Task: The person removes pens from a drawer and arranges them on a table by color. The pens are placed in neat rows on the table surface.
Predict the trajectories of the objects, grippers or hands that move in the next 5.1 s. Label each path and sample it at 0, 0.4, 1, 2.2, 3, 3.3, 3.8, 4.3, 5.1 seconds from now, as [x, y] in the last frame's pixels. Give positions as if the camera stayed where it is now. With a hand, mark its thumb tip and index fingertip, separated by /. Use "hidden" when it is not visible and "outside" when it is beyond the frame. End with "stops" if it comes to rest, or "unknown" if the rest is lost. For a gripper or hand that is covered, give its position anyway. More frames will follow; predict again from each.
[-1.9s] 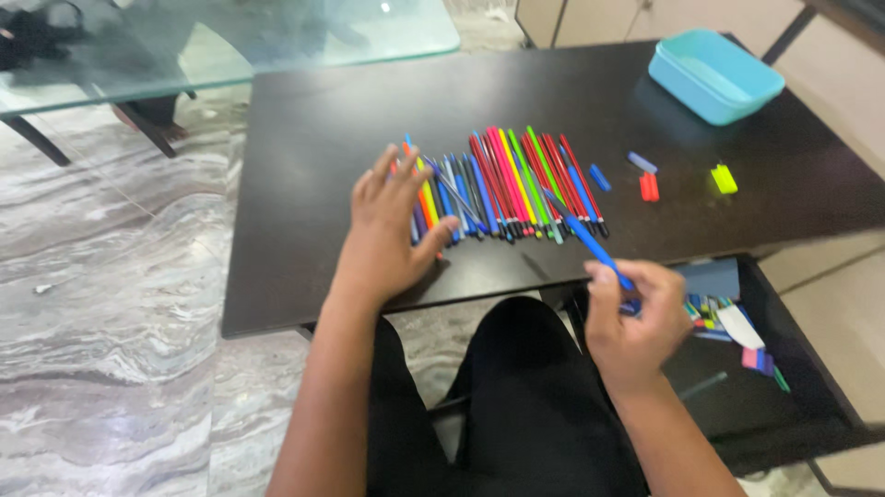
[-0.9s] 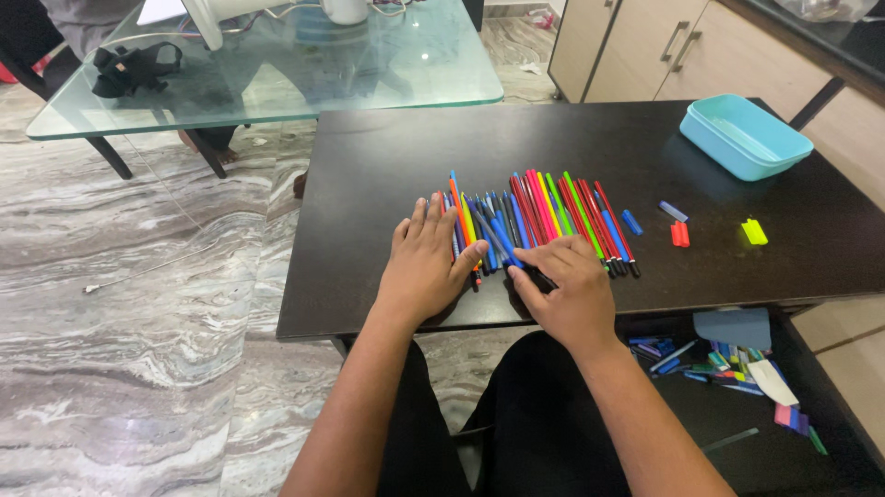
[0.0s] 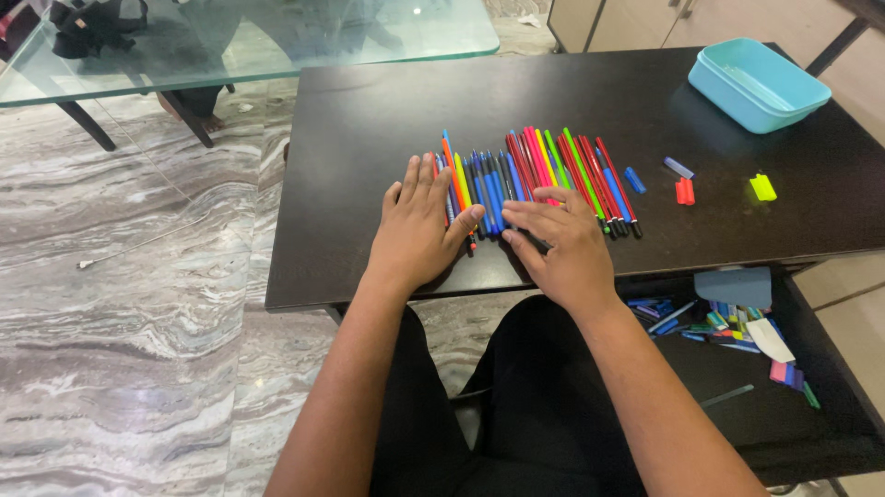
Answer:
white paper scrap: [769, 340] [769, 340] [769, 340] [808, 318] [823, 325] hidden hidden hidden hidden
pink pen cap: [779, 371] [779, 371] [779, 371] [779, 371] [779, 371] [779, 371] [773, 361] [768, 351] [779, 338]
blue pen cap: [790, 376] [790, 376] [790, 376] [790, 376] [790, 376] [790, 376] [783, 368] [776, 360] hidden
left hand: [478, 210]/[442, 165] [474, 216]/[425, 160] [509, 282]/[467, 212] [641, 299]/[678, 315] [646, 300]/[686, 322] [642, 297]/[685, 322] [645, 298]/[690, 324] [642, 298]/[689, 323] [634, 296]/[674, 318]
right hand: [507, 236]/[505, 214] [512, 245]/[549, 179] [547, 322]/[586, 256] [794, 347]/[796, 333] [843, 347]/[837, 356] outside [800, 348]/[813, 343] [770, 370]/[791, 362] [771, 336]/[781, 325]

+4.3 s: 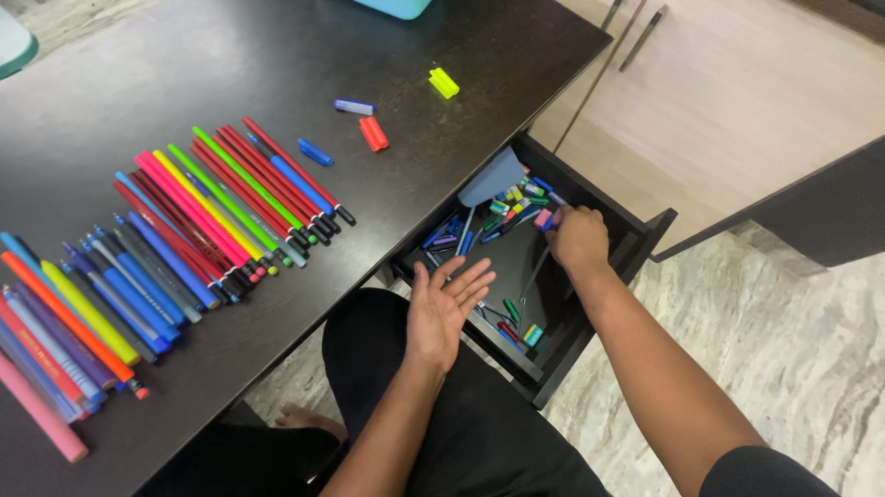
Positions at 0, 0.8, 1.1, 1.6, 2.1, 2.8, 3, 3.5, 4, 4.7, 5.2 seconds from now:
pink pen cap: [542, 218] [540, 213] [531, 211] [520, 229] [474, 249] [350, 162] [351, 156] [296, 203] outside outside outside
blue pen cap: [550, 222] hidden hidden hidden [487, 250] [353, 149] [356, 144] [306, 194] outside outside [58, 338]
left hand: [414, 264]/[467, 256] [406, 267]/[455, 257] [379, 273]/[432, 258] [436, 287]/[450, 252] [41, 327]/[27, 304] [62, 381]/outside [61, 373]/outside outside outside outside outside
right hand: [549, 236]/[559, 220] [532, 217]/[534, 203] [529, 213]/[538, 199] [515, 245]/[516, 231] [477, 251]/[483, 231] [353, 159]/[363, 152] [360, 153]/[368, 143] [303, 206]/[298, 172] outside outside [80, 339]/[79, 292]

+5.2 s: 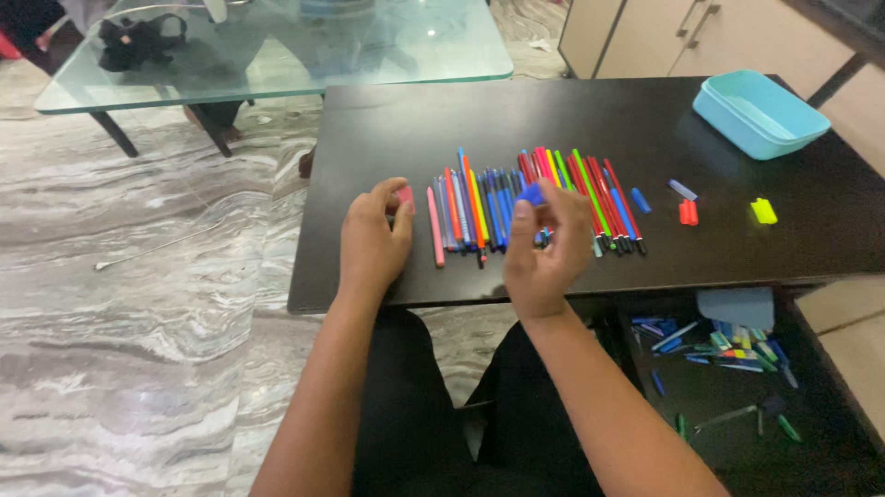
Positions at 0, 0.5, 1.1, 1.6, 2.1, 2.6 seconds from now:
pink pen cap: [404, 197] [398, 199] [407, 198] [425, 214] [443, 219] [527, 205]
blue pen cap: [531, 195] [691, 186] [657, 199] stops
left hand: [407, 205]/[401, 181] [395, 208]/[389, 179] [406, 206]/[400, 180] [428, 225]/[413, 180] [440, 233]/[435, 183] [446, 235]/[433, 189]
right hand: [520, 203]/[542, 182] [691, 194]/[698, 190] [687, 185]/[693, 178] [481, 215]/[476, 182] [442, 243]/[445, 198] [526, 213]/[531, 178]

